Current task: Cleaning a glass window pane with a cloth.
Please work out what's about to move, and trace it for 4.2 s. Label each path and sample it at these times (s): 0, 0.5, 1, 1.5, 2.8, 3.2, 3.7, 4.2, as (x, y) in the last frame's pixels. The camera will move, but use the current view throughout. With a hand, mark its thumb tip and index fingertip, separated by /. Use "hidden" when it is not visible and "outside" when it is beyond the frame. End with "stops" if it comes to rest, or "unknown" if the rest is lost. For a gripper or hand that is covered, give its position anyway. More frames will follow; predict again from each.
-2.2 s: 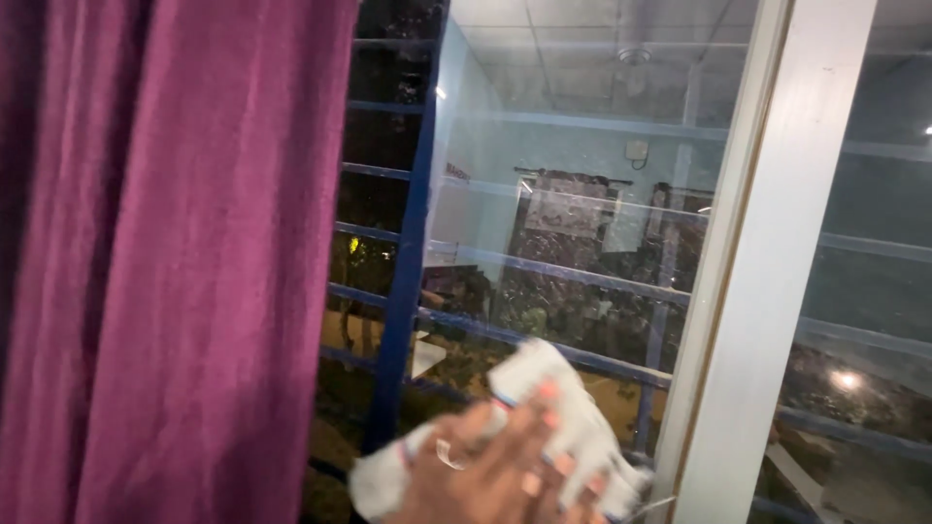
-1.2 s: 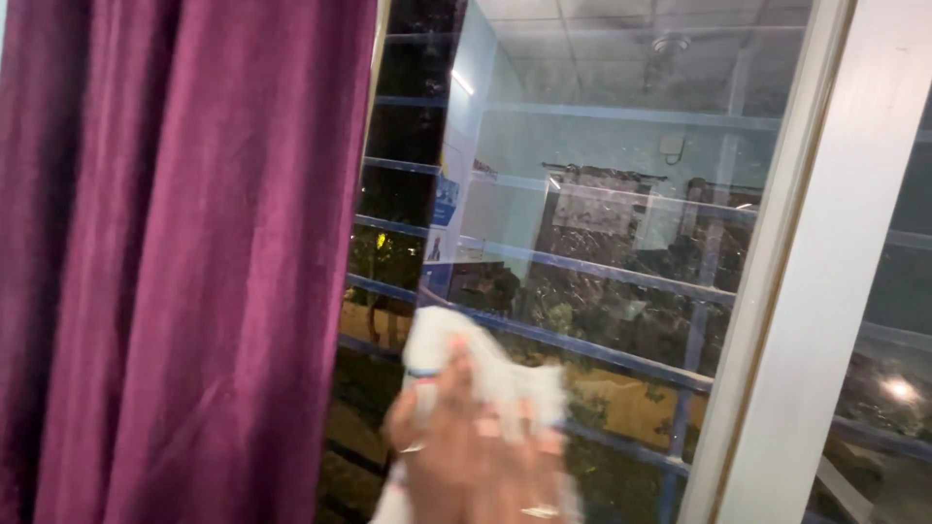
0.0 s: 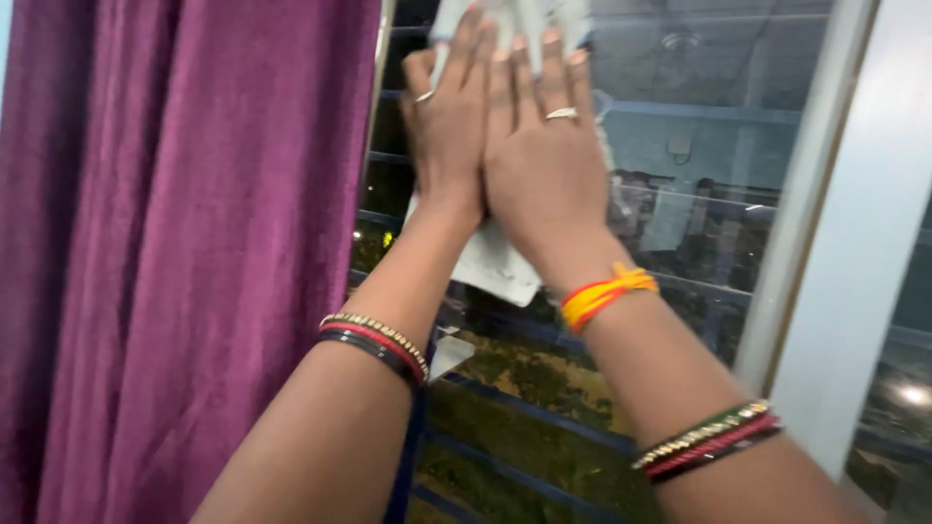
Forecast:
white cloth with red and blue stripes: (507, 131) (451, 235) (640, 309) (430, 259) (556, 373) (461, 303) (323, 336) (501, 421)
left hand: (496, 78)/(485, 22) (443, 191)/(417, 140) (673, 283)/(682, 216) (441, 227)/(439, 176) (577, 382)/(600, 317) (470, 313)/(479, 256) (337, 337)/(332, 292) (523, 441)/(506, 367)
right hand: (500, 127)/(510, 48) (444, 233)/(437, 181) (617, 363)/(676, 299) (405, 280)/(428, 229) (502, 453)/(552, 403) (375, 401)/(444, 333) (335, 426)/(330, 360) outside/(515, 466)

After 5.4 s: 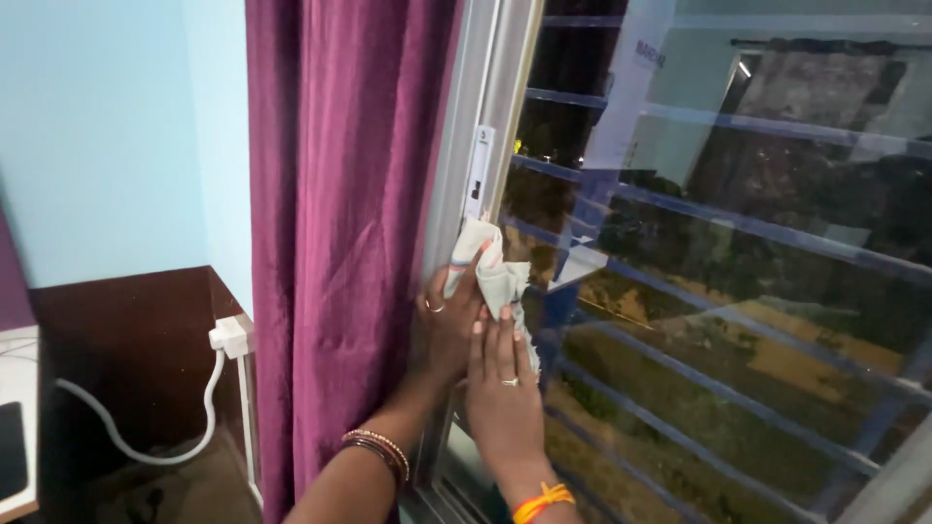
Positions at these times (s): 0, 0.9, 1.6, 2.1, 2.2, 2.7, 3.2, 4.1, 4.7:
white cloth with red and blue stripes: (488, 294) (713, 472) (474, 399) (509, 510) (544, 496) (839, 159) outside hidden hidden
left hand: (489, 304)/(488, 271) (717, 495)/(717, 464) (471, 415)/(460, 392) outside outside/(548, 502) (846, 90)/outside outside unknown

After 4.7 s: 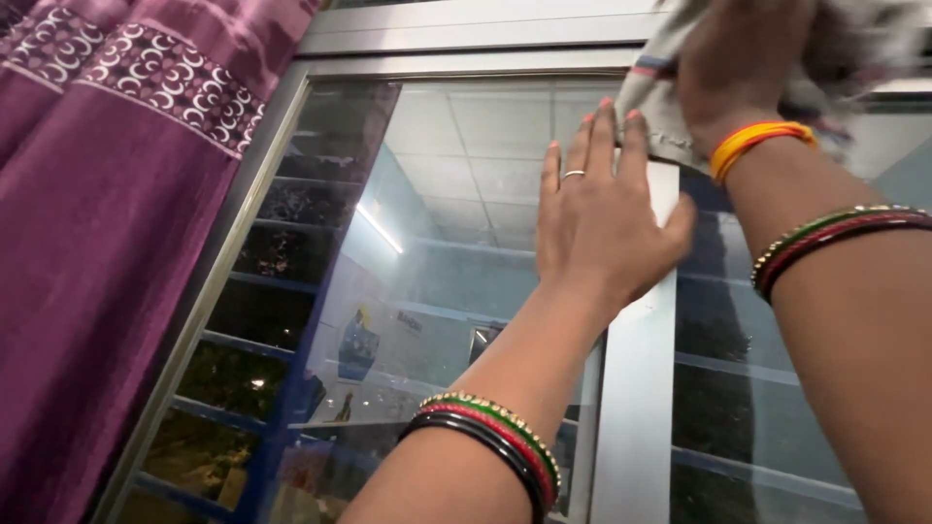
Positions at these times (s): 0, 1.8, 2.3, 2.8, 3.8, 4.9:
white cloth with red and blue stripes: (757, 76) hidden (890, 167) (907, 190) outside (716, 98)
left hand: (680, 202)/(626, 109) (710, 205)/(709, 119) (689, 209)/(669, 137) (676, 177)/(643, 129) (681, 262)/(669, 162) (698, 259)/(662, 149)

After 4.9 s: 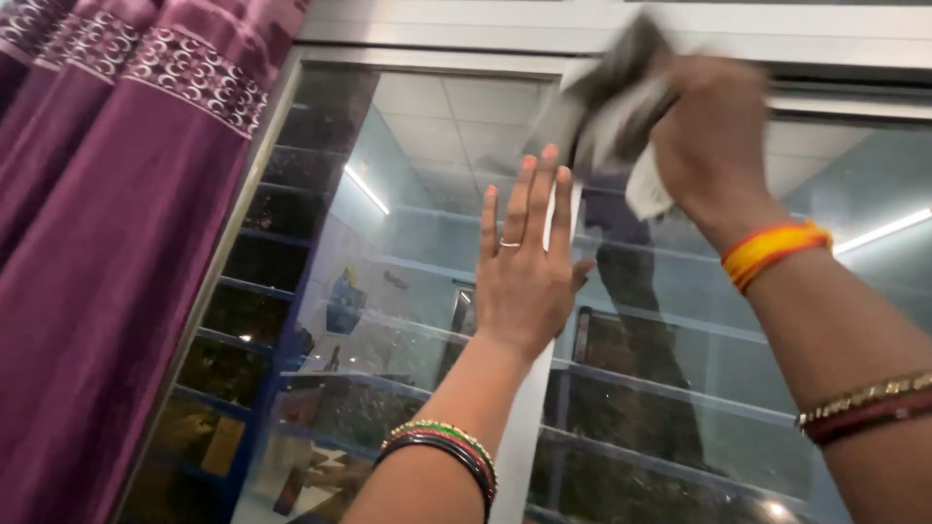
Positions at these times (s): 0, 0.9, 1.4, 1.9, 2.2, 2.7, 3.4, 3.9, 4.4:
white cloth with red and blue stripes: (619, 116) (605, 53) (771, 117) (886, 162) (767, 145) (605, 145) (582, 220) (561, 243) (545, 296)
left hand: (594, 263)/(560, 167) (577, 250)/(574, 175) (584, 249)/(591, 190) (592, 245)/(596, 199) (590, 244)/(589, 200) (532, 228)/(512, 184) (496, 216)/(463, 178) (465, 220)/(456, 191) (479, 264)/(457, 213)
right hand: (688, 114)/(659, 91) (649, 120)/(602, 93) unknown

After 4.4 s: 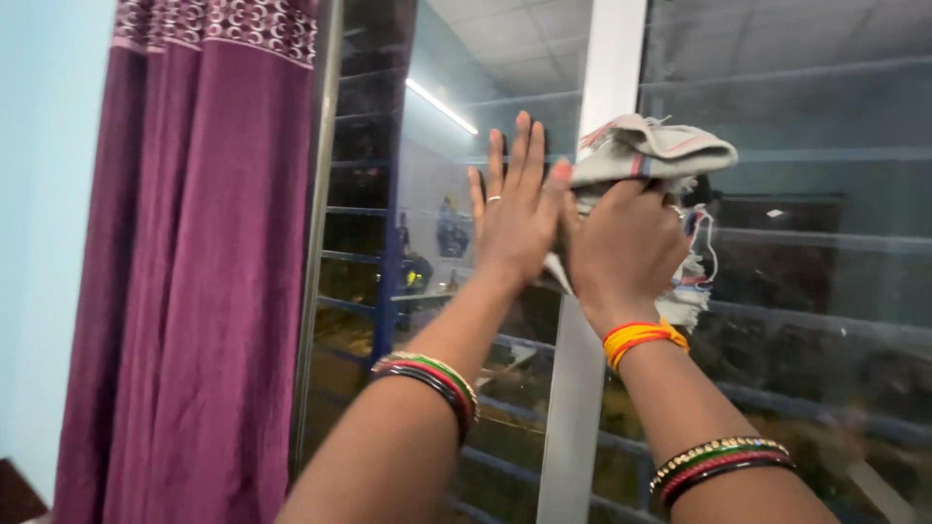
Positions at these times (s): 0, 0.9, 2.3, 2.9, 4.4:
white cloth with red and blue stripes: (644, 196) (625, 284) hidden (780, 278) (821, 223)
left hand: (564, 174)/(532, 122) (568, 227)/(499, 183) (594, 247)/(480, 167) (582, 233)/(494, 187) (665, 181)/(674, 178)
right hand: (564, 194)/(624, 200) (564, 267)/(622, 280) unknown

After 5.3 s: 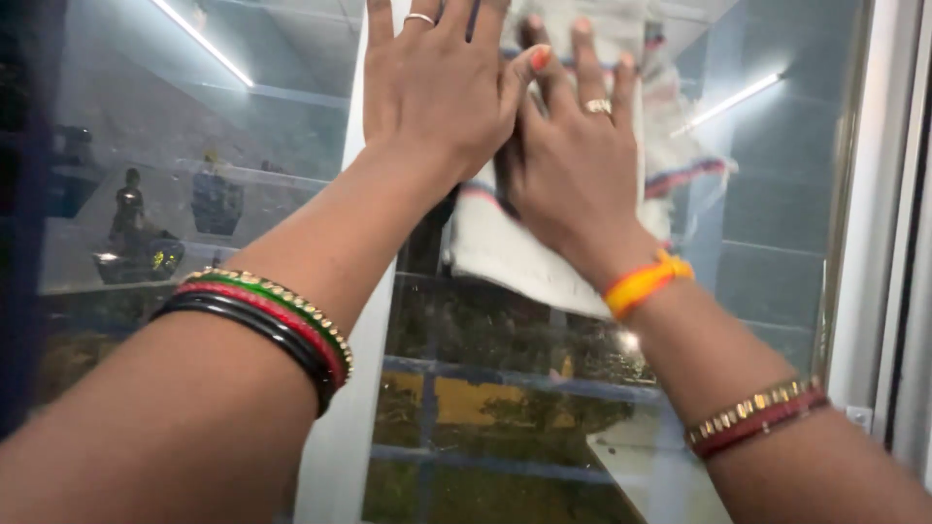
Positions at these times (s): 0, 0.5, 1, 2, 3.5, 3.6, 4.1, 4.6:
white cloth with red and blue stripes: (571, 153) (737, 93) (501, 157) (699, 94) (715, 110) (686, 107) (587, 155) (591, 137)
left hand: (525, 50)/outside (530, 83)/(528, 14) (539, 122)/outside (534, 123)/outside (545, 131)/outside (540, 131)/outside (535, 127)/outside (539, 134)/outside
right hand: (502, 121)/(511, 54) (730, 46)/outside (400, 164)/(409, 74) (697, 39)/outside (695, 73)/(747, 22) (636, 67)/(691, 14) (521, 154)/(495, 92) (533, 124)/(578, 61)

